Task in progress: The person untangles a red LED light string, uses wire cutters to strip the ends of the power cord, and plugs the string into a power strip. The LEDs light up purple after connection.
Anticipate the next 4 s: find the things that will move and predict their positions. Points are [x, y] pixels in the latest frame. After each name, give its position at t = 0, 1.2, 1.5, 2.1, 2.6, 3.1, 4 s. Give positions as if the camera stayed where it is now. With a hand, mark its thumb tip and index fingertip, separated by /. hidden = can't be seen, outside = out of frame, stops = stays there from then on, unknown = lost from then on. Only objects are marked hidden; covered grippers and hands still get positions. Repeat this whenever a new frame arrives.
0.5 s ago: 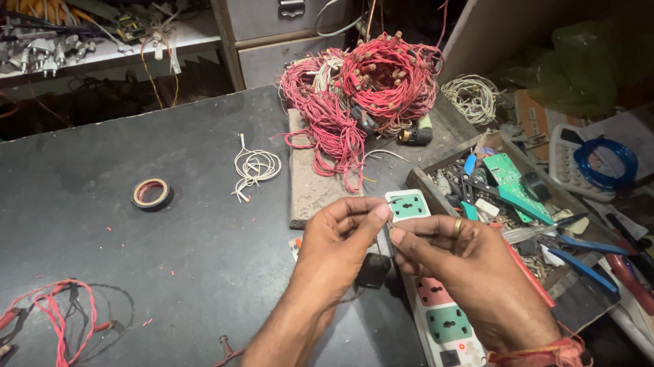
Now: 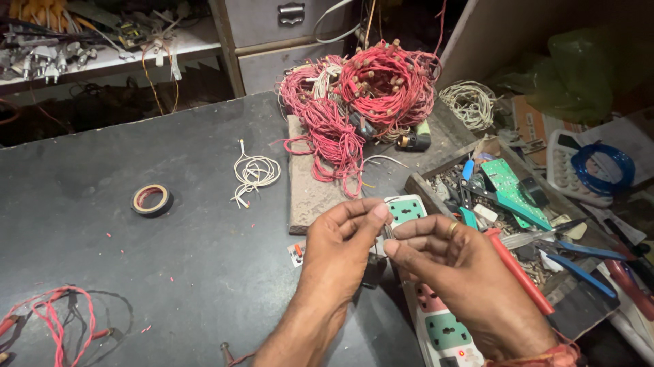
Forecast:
black adapter box with thin wire leads: [372, 272] [381, 264] [385, 267] [389, 284] [387, 285] stops
left hand: [382, 211]/[384, 207] [385, 208]/[382, 200] [383, 212]/[380, 206] [382, 219]/[388, 212] [397, 218]/[400, 215] [386, 222]/[392, 215] [405, 232]/[398, 216]
right hand: [393, 248]/[396, 244] [423, 237]/[424, 231] [427, 235]/[426, 232] [434, 251]/[429, 248] [432, 251]/[425, 247] [428, 249]/[421, 247] [419, 246]/[413, 247]

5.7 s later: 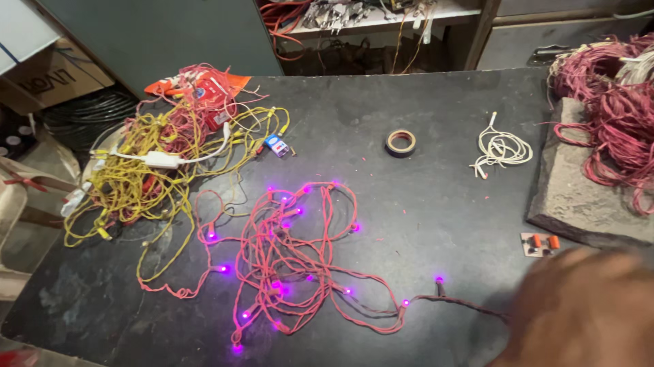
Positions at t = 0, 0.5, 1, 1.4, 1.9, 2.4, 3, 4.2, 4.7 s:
red LED light string: [288, 260] [288, 260] [361, 244] [384, 240] [382, 242] [382, 242] [382, 242] [382, 242] [390, 243]
black adapter box with thin wire leads: hidden hidden [634, 327] [631, 330] [612, 339] hidden hidden [640, 325] [640, 325]
left hand: outside [248, 274]/[230, 274] [343, 239]/[333, 246] [378, 264]/[373, 257] outside/[652, 269] outside outside [336, 245]/[333, 231] [353, 253]/[348, 239]

